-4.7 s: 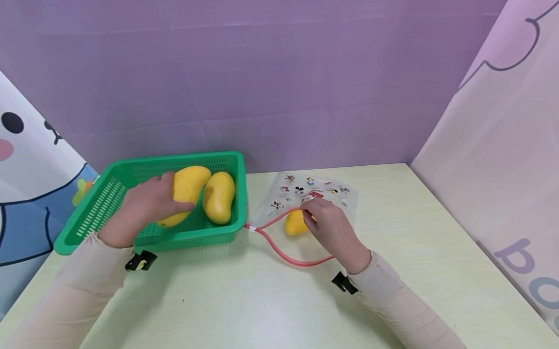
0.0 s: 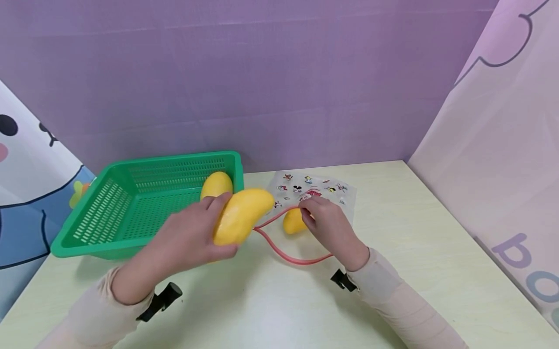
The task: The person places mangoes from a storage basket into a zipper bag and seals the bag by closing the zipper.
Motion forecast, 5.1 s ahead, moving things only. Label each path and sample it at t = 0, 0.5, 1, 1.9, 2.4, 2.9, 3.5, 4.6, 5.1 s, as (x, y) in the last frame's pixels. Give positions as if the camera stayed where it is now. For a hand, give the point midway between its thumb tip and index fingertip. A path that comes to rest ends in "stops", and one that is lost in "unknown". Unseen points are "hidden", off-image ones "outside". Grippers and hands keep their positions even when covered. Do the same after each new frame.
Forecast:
yellow mango: (239, 216) (246, 225) (251, 232) (256, 239) (258, 241) (264, 245) (272, 250) (287, 250) (291, 249)
left hand: (231, 219) (236, 229) (242, 236) (247, 242) (249, 244) (255, 248) (264, 253) (279, 254) (282, 253)

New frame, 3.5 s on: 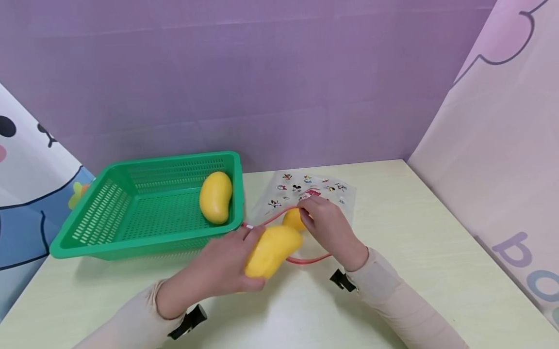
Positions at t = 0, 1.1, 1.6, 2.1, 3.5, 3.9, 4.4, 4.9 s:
yellow mango: (271, 250) (286, 250) (290, 250) (293, 249) (299, 245) (301, 244) (302, 241) (303, 239)
left hand: (263, 254) (278, 254) (282, 253) (285, 252) (294, 249) (296, 248) (298, 245) (301, 242)

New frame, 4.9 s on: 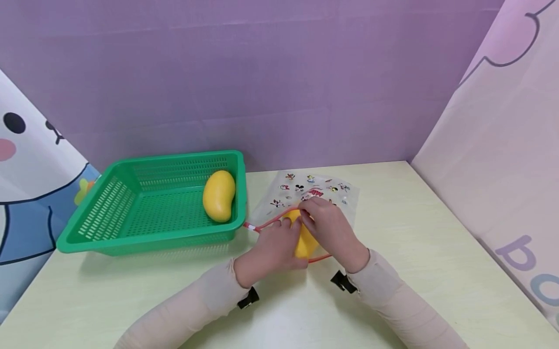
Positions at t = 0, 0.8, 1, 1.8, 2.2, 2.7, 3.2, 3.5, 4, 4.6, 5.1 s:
yellow mango: (305, 238) (306, 235) (306, 233) (307, 229) (307, 228) (308, 227) (308, 226) stops
yellow mango: (300, 216) (301, 212) (301, 211) (301, 207) (302, 205) (301, 203) (301, 201) stops
left hand: (302, 241) (306, 240) (307, 239) (308, 234) (308, 232) (307, 232) (308, 231) (309, 229) (310, 225) (314, 221) (313, 221)

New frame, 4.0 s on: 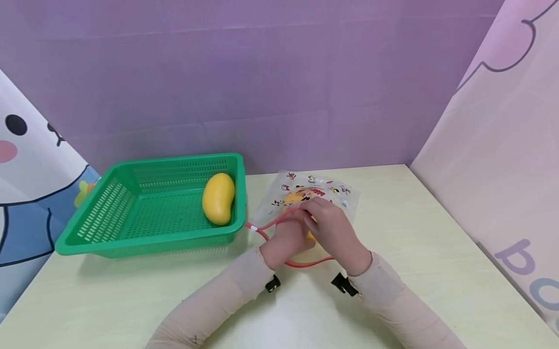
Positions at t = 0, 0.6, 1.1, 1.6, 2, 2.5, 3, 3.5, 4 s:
left hand: (310, 228) (313, 223) (312, 224) (310, 228) (310, 235) (310, 242) (307, 250) (302, 254) (293, 249)

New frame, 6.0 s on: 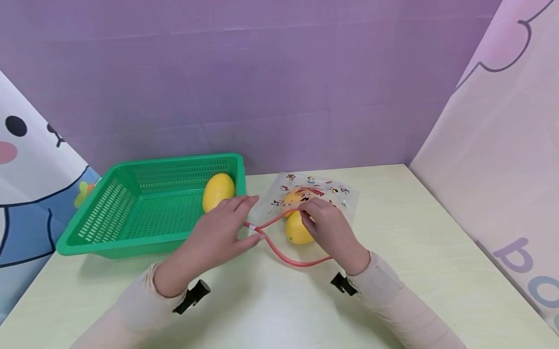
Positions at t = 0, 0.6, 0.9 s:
left hand: (258, 219) (248, 209) unknown

